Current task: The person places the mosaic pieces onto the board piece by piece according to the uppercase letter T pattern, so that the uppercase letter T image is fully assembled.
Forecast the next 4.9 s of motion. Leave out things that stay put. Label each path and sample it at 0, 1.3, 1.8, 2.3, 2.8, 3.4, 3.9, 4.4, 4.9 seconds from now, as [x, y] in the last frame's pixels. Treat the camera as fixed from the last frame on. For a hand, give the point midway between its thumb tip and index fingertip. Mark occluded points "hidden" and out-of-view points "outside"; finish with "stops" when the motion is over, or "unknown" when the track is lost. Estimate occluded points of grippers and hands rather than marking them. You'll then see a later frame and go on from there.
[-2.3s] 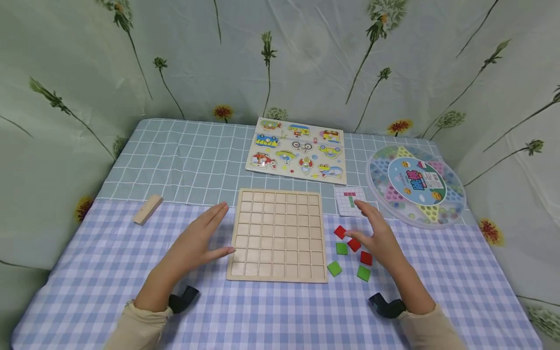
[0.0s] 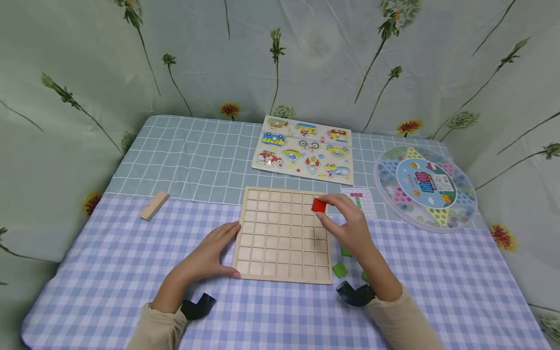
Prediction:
red square mosaic tile: [318, 205] [274, 206] stops
red square mosaic tile: [361, 246] [361, 246] [361, 246] [361, 246] [361, 246] [361, 246] [360, 246] [360, 244] [336, 214]
right hand: [316, 209] [270, 206] [309, 203] [350, 231] [354, 242] [357, 246] [359, 248] [360, 247] [336, 217]

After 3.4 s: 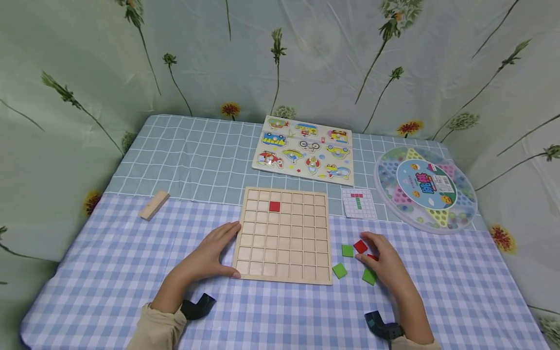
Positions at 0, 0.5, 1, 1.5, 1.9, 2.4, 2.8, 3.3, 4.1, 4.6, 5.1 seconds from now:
red square mosaic tile: [361, 247] [360, 246] [360, 244] [337, 214] [297, 197] [289, 205] stops
right hand: [358, 247] [359, 249] [360, 247] [336, 217] [296, 199] [285, 206] [285, 207] [294, 204] [352, 234] [362, 247] [370, 258]

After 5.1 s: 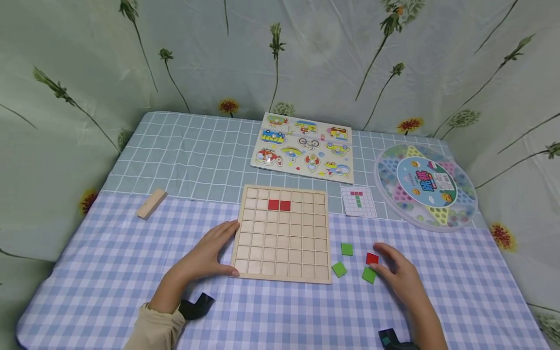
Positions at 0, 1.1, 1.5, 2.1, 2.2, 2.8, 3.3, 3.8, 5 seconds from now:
red square mosaic tile: [372, 259] [371, 244] [336, 203] [298, 200] [298, 202] stops
right hand: [370, 256] [367, 245] [333, 207] [295, 200] [294, 203] [293, 207] [314, 206] [342, 232] [344, 248]

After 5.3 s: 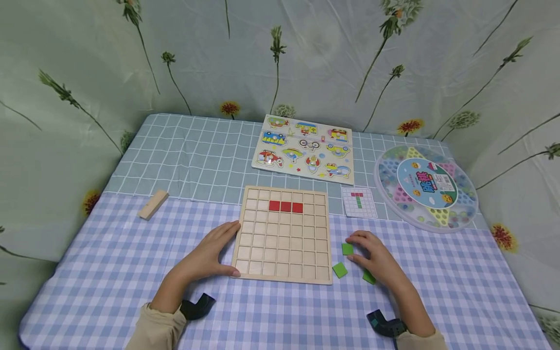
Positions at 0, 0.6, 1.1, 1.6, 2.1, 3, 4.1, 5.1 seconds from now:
green square mosaic tile: [347, 250] [338, 235] [296, 216] [286, 218] stops
right hand: [345, 251] [337, 238] [293, 219] [283, 218] [282, 218] [317, 226] [334, 266] [335, 272]

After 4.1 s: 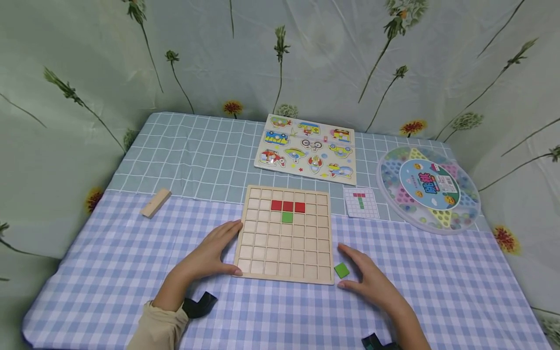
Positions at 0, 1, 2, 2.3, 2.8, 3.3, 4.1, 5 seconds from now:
green square mosaic tile: [342, 270] [341, 269] [317, 237] [292, 229] [288, 228] stops
right hand: [336, 266] [336, 272] [313, 242] [287, 231] [283, 230] [286, 231] [350, 258] [368, 275]

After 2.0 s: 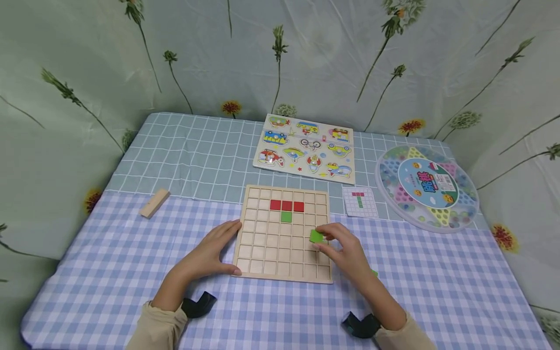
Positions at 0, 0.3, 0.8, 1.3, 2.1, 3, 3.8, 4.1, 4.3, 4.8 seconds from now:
green square mosaic tile: [316, 236] [291, 228] [287, 227] stops
green square mosaic tile: [374, 273] [374, 273] [374, 273] [374, 273] [374, 273] [374, 273] [370, 276] [363, 262] [349, 248] [297, 240]
right hand: [312, 241] [286, 231] [282, 230] [285, 230] [349, 257] [367, 274] [367, 279] [359, 265] [345, 252] [291, 243]

